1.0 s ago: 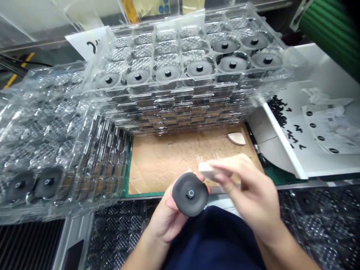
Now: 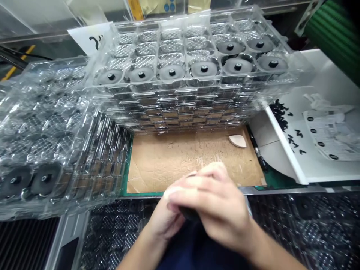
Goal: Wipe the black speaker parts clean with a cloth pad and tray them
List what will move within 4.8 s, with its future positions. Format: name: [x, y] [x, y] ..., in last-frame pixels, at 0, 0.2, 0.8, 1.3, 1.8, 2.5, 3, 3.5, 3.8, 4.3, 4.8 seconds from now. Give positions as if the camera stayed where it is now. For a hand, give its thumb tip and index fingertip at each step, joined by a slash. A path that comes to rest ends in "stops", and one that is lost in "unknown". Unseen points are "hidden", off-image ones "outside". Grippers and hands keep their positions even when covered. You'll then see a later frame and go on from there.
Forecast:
black speaker part: [190, 211] [182, 188] [181, 186] [187, 191] [186, 187] [196, 200] [192, 205] [185, 189] [193, 207] [193, 199] [182, 190]
white wedge-shaped cloth pad: [205, 172] [208, 169] [185, 206] [189, 176] [214, 194] [200, 185] [179, 184] [209, 192] [181, 183] [198, 187] [206, 189]
left hand: [186, 194]/[198, 176] [165, 194]/[182, 167] [179, 188]/[185, 170] [178, 191]/[187, 172] [169, 190]/[187, 169] [189, 204]/[200, 185] [189, 202]/[198, 182] [171, 198]/[184, 171] [186, 206]/[195, 177] [188, 199]/[198, 181] [167, 195]/[182, 172]
right hand: [196, 192]/[174, 199] [207, 169]/[202, 166] [181, 196]/[170, 199] [203, 184]/[191, 187] [211, 185]/[206, 184] [203, 187]/[188, 188] [203, 185]/[188, 186] [210, 188]/[204, 186] [211, 184]/[196, 179] [199, 181]/[183, 183] [208, 180]/[204, 181]

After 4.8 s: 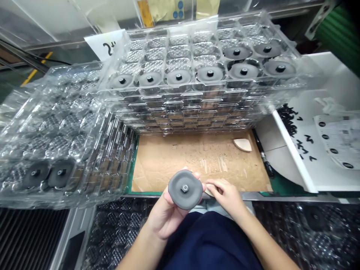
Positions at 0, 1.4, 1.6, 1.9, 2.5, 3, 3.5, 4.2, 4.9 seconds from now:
black speaker part: [185, 190] [192, 205] [189, 193] [190, 193] [192, 198] [186, 192] [193, 195] [192, 218] [209, 217]
white wedge-shaped cloth pad: [209, 191] hidden [215, 171] [218, 180] [195, 176] [210, 173] stops
left hand: [171, 194]/[186, 172] [190, 198]/[199, 182] [170, 195]/[188, 173] [175, 193]/[191, 173] [183, 203]/[199, 180] [160, 191]/[188, 173] [191, 215]/[160, 168] [190, 259]/[179, 174] [200, 216]/[197, 219]
right hand: [211, 182]/[207, 182] [198, 187]/[179, 191] [213, 168]/[207, 164] [216, 178]/[211, 174] [209, 175]/[194, 180] [215, 171]/[208, 169] [208, 182]/[205, 176] [192, 239]/[191, 229] unknown

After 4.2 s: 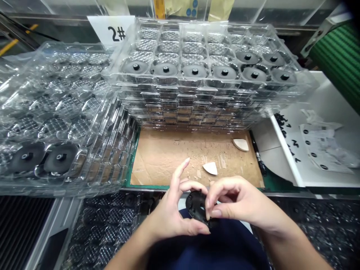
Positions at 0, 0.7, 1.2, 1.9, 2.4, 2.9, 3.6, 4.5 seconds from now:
black speaker part: [199, 208] [213, 208] outside outside stops
white wedge-shaped cloth pad: [210, 168] [210, 168] [210, 168] [210, 168] [210, 168] [210, 168] [210, 168] [190, 174]
black speaker part: hidden hidden hidden hidden outside outside [219, 178] [181, 166]
left hand: [208, 239]/[191, 164] [213, 202]/[205, 207] outside [141, 207]/[155, 200] [176, 164]/[183, 161] [180, 165]/[186, 163] [215, 176]/[210, 161] [185, 169]/[184, 158]

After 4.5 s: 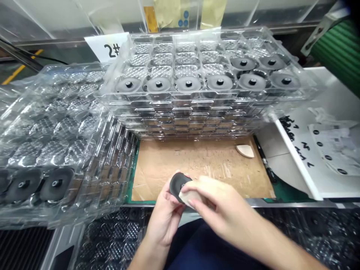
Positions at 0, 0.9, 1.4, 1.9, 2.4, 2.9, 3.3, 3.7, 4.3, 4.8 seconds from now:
white wedge-shaped cloth pad: [189, 197] [228, 204] [231, 168] [221, 183] [224, 196] [258, 211] [224, 221] [213, 210] [222, 189] [228, 177]
black speaker part: [179, 185] [213, 197] [211, 178] [206, 171] [210, 187] [217, 195] [198, 190] [206, 186] [224, 208] [230, 213]
left hand: [185, 189]/[183, 173] [215, 205]/[206, 175] [204, 181]/[201, 164] [199, 174]/[197, 161] [209, 189]/[201, 168] [210, 202]/[204, 172] [188, 200]/[188, 172] [206, 204]/[199, 178] [215, 209]/[215, 183] [216, 210]/[229, 197]
right hand: [183, 191]/[173, 192] [237, 208]/[221, 200] [230, 171]/[222, 166] [224, 184]/[218, 177] [218, 199]/[205, 197] [249, 210]/[238, 200] [221, 215]/[211, 216] [222, 211]/[203, 200] [245, 204]/[223, 197] [232, 183]/[217, 179]

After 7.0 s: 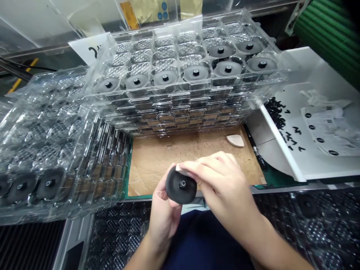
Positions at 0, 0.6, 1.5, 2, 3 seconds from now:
white wedge-shaped cloth pad: [180, 168] [193, 164] [163, 178] [192, 164] [185, 174]
black speaker part: [181, 185] [172, 174] [178, 184] [182, 190] [194, 196]
left hand: [186, 195]/[177, 166] [166, 182]/[168, 161] unknown
right hand: [188, 175]/[174, 172] [196, 158]/[189, 157] [176, 188]/[162, 187] [199, 165]/[186, 166] [205, 181]/[189, 179]

